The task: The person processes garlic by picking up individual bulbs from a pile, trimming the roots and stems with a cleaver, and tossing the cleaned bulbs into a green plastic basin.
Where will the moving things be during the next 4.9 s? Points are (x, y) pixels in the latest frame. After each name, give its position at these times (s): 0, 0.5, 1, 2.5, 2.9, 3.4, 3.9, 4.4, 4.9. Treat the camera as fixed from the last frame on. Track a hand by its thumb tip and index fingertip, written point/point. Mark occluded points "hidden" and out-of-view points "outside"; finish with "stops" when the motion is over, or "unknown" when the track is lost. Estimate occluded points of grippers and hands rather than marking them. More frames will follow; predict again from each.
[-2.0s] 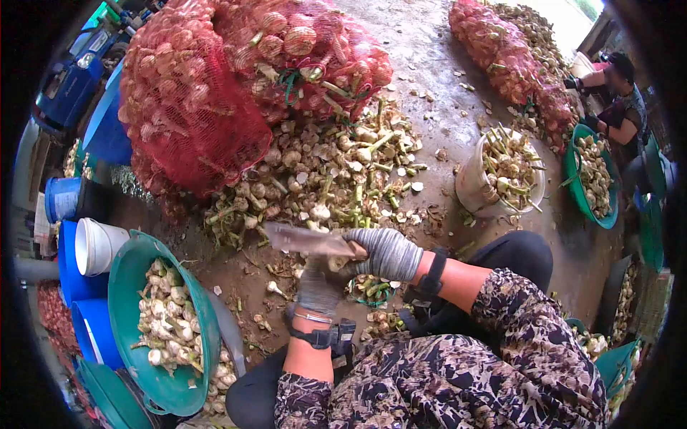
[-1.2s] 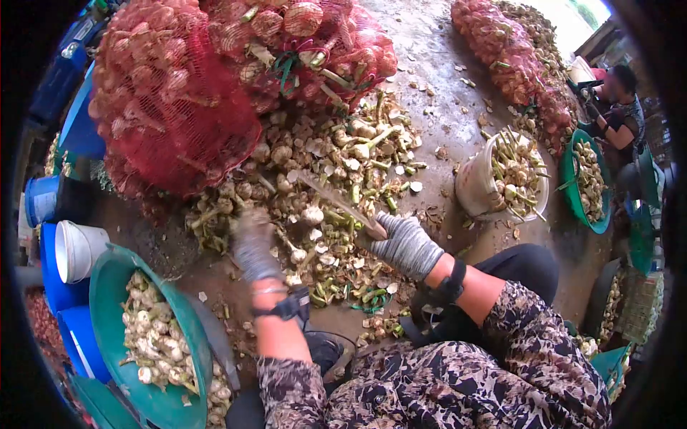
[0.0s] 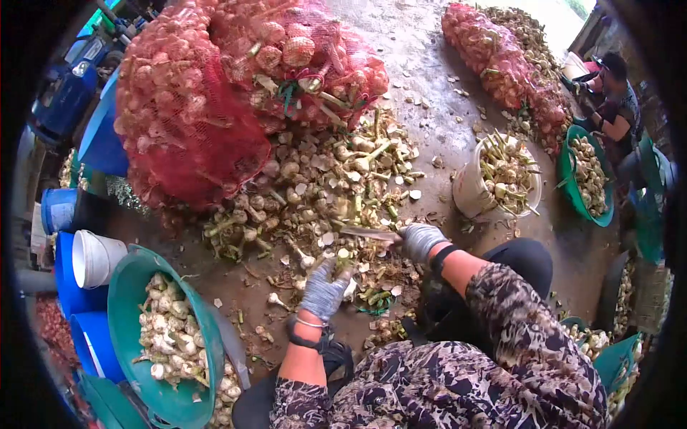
steel cleaver: (368, 233) (349, 206) (317, 282) (325, 282) (342, 223) (309, 299) (341, 206) (338, 224) (324, 245)
large garlic bulb: (343, 281) (330, 268) (321, 259) (320, 266) (292, 280) (307, 270) (142, 307) hidden hidden
left hand: (348, 265)/(342, 257) (346, 291)/(322, 251) (328, 274)/(321, 258) (340, 284)/(328, 263) (318, 285)/(287, 262) (324, 290)/(311, 269) (154, 334)/(150, 282) (306, 248)/(295, 255) (325, 251)/(326, 243)
right hand: (386, 247)/(394, 240) (346, 235)/(361, 253) (370, 279)/(366, 267) (368, 271)/(365, 263) (374, 236)/(377, 234) (358, 281)/(350, 275) (368, 228)/(375, 222) (361, 243)/(366, 233) (365, 251)/(360, 241)

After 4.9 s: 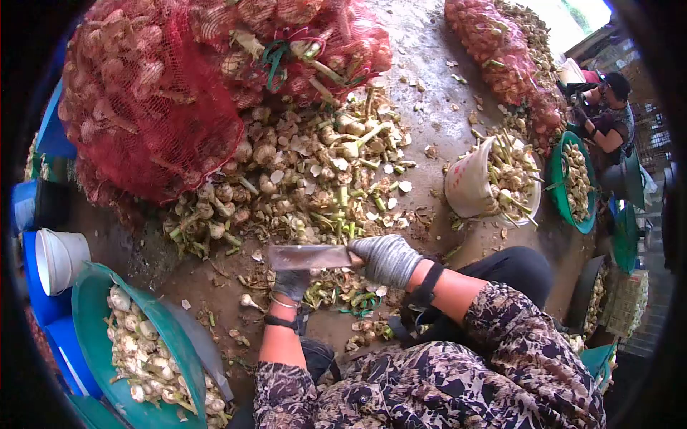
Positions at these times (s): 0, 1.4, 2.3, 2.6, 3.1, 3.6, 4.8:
steel cleaver: (312, 256) (326, 323) (328, 234) (326, 250) (339, 246) (357, 216) (320, 320)
garlic bulb: (301, 268) (315, 269) hidden hidden hidden hidden hidden
garlic bulb: hidden hidden (281, 290) (287, 278) (326, 290) (330, 297) (325, 290)
left hand: (307, 253)/(308, 243) (317, 283)/(314, 264) (240, 271)/(239, 264) (290, 277)/(278, 274) (331, 279)/(330, 266) (330, 317)/(315, 271) (331, 309)/(322, 288)
right hand: (362, 264)/(356, 253) (384, 306)/(380, 301) (362, 257)/(368, 245) (361, 265)/(367, 255) (371, 260)/(373, 251) (353, 256)/(358, 270) (368, 296)/(361, 287)

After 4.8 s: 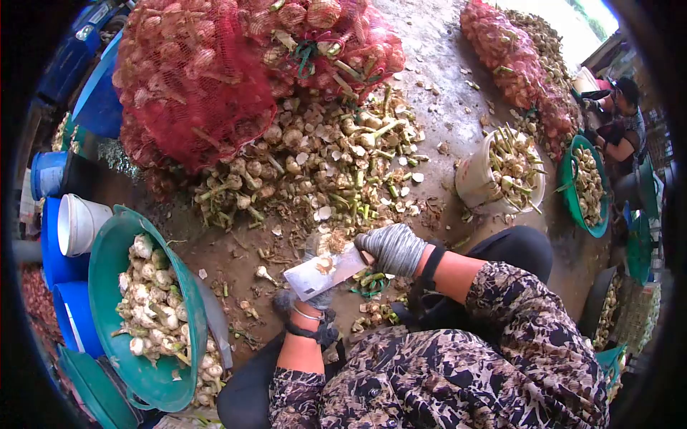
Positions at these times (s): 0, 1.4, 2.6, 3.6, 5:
steel cleaver: (325, 272) (310, 225) (363, 176) (366, 192) (330, 192)
garlic bulb: hidden (302, 246) (335, 239) (140, 298) hidden
left hand: (337, 265)/(331, 247) (306, 227)/(299, 212) (352, 244)/(335, 219) (127, 311)/(127, 275) (225, 237)/(229, 232)
right hand: (371, 254)/(366, 245) (353, 233)/(357, 224) (373, 233)/(372, 220) (393, 220)/(399, 211) (351, 214)/(354, 209)

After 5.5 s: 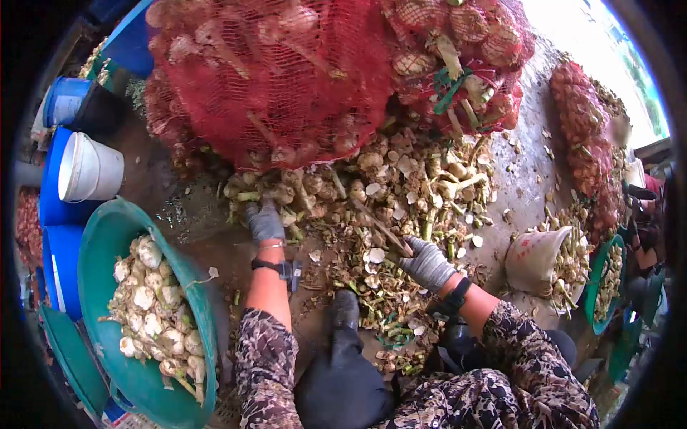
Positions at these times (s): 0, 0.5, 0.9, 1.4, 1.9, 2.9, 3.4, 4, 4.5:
steel cleaver: (381, 226) (348, 287) (394, 256) (406, 245) (364, 309) (412, 252) (423, 262) (387, 270) (426, 269)
garlic bulb: (268, 197) (344, 298) (391, 307) (370, 276) (370, 270) (375, 300) hidden hidden hidden
garlic bulb: hidden hidden hidden hidden hidden hidden (284, 228) (312, 255) (379, 317)
left hand: (264, 192)/(258, 195) (353, 282)/(356, 273) (399, 319)/(404, 299) (383, 297)/(387, 274) (359, 293)/(365, 277) (383, 313)/(380, 287) (308, 250)/(294, 231) (312, 244)/(314, 240) (388, 309)/(390, 299)
right hand: (391, 254)/(398, 245) (392, 299)/(394, 284) (407, 306)/(419, 278) (395, 285)/(390, 284) (416, 314)/(414, 304) (438, 280)/(439, 276) (435, 287)/(441, 279) (413, 293)/(415, 278) (421, 289)/(426, 276)

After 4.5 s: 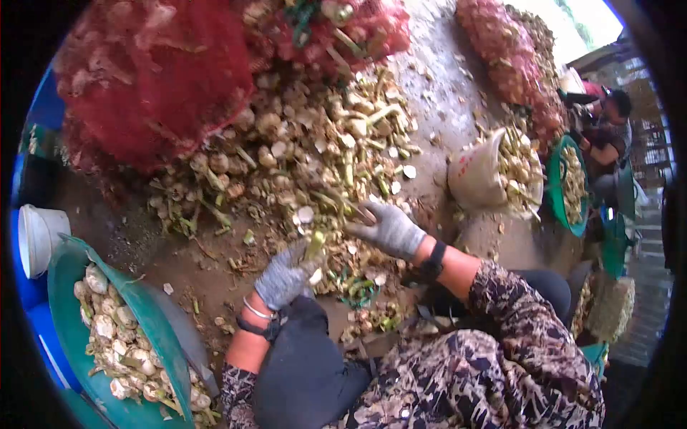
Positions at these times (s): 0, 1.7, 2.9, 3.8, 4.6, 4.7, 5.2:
steel cleaver: (346, 204) (338, 199) (284, 244) (302, 201) (294, 263) (294, 266) (354, 193)
garlic bulb: (311, 268) (278, 252) hidden hidden hidden hidden hidden
garlic bulb: hidden hidden (278, 225) (302, 238) (302, 238) (303, 238) (297, 249)
left hand: (318, 257)/(319, 247) (296, 259)/(273, 231) (258, 238)/(262, 223) (323, 253)/(306, 212) (315, 258)/(308, 231) (311, 258)/(302, 232) (319, 256)/(299, 230)
right hand: (346, 225)/(351, 212) (372, 221)/(371, 217) (340, 237)/(335, 228) (301, 244)/(304, 219) (354, 260)/(350, 248) (354, 264)/(349, 255) (378, 215)/(379, 212)

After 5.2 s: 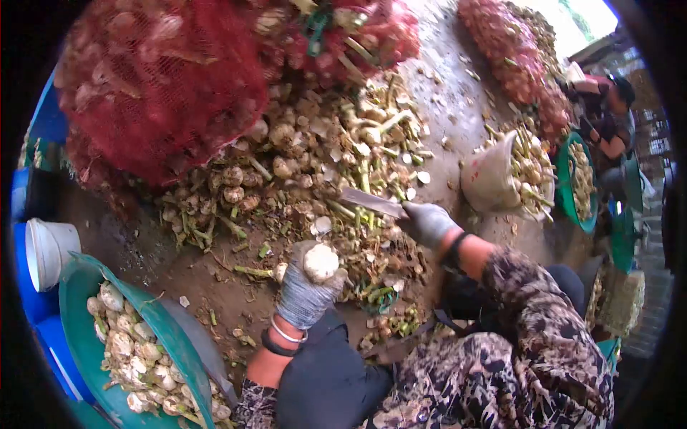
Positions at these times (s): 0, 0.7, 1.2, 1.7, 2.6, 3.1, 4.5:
steel cleaver: (372, 203) (324, 275) (340, 197) (326, 257) (336, 245) (305, 288) (310, 276)
garlic bulb: (320, 262) (322, 248) (344, 250) (325, 230) hidden hidden hidden
garlic bulb: (281, 272) (281, 272) (281, 272) (281, 272) (281, 272) (305, 262) (322, 245)
left hand: (343, 268)/(322, 243) (336, 265)/(320, 238) (366, 262)/(337, 223) (323, 253)/(325, 237) (288, 277)/(276, 252) (302, 282)/(297, 265) (323, 269)/(324, 257)
right hand: (397, 224)/(398, 220) (382, 267)/(374, 258) (351, 239)/(346, 243) (373, 259)/(370, 239) (365, 262)/(371, 251) (365, 279)/(356, 270) (363, 275)/(355, 254)

